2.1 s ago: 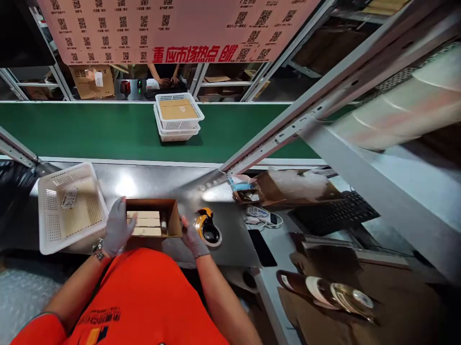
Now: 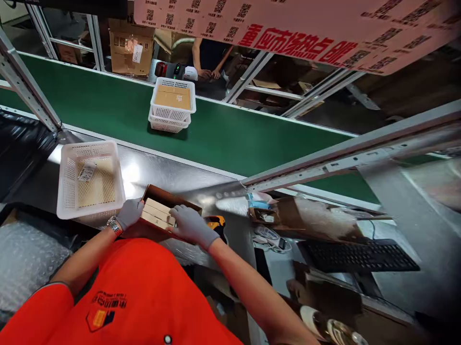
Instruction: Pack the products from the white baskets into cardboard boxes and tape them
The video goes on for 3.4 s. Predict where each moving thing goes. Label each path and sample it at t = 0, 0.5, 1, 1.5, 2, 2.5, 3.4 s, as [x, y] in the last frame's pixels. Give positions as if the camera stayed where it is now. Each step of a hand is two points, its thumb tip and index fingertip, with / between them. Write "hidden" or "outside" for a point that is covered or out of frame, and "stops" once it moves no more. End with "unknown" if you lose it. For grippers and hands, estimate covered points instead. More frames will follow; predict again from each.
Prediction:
white and orange product box: [158, 206] [150, 205] [164, 199] [159, 202] [156, 203] [183, 209] [174, 209]
left hand: [142, 203]/[142, 209] [143, 201]/[144, 206] [143, 200]/[145, 203] [143, 200]/[144, 202] [143, 200]/[145, 200] [160, 214]/[164, 196] [154, 211]/[159, 197]
right hand: [169, 227]/[171, 216] [155, 221]/[151, 195] [171, 226]/[175, 205] [171, 223]/[164, 209] [165, 219]/[162, 212] unknown

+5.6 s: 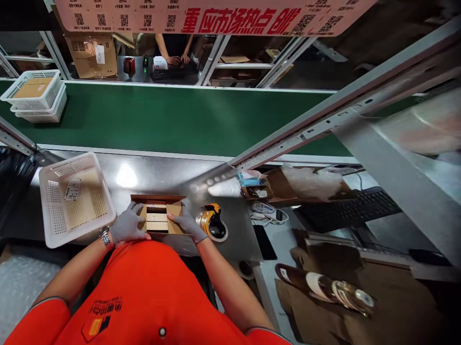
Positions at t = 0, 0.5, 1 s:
left hand: [151, 238]/[145, 225] [145, 217]/[127, 200] [140, 210]/[139, 202]
right hand: [168, 213]/[170, 204] [179, 198]/[175, 204] [174, 207]/[174, 202]

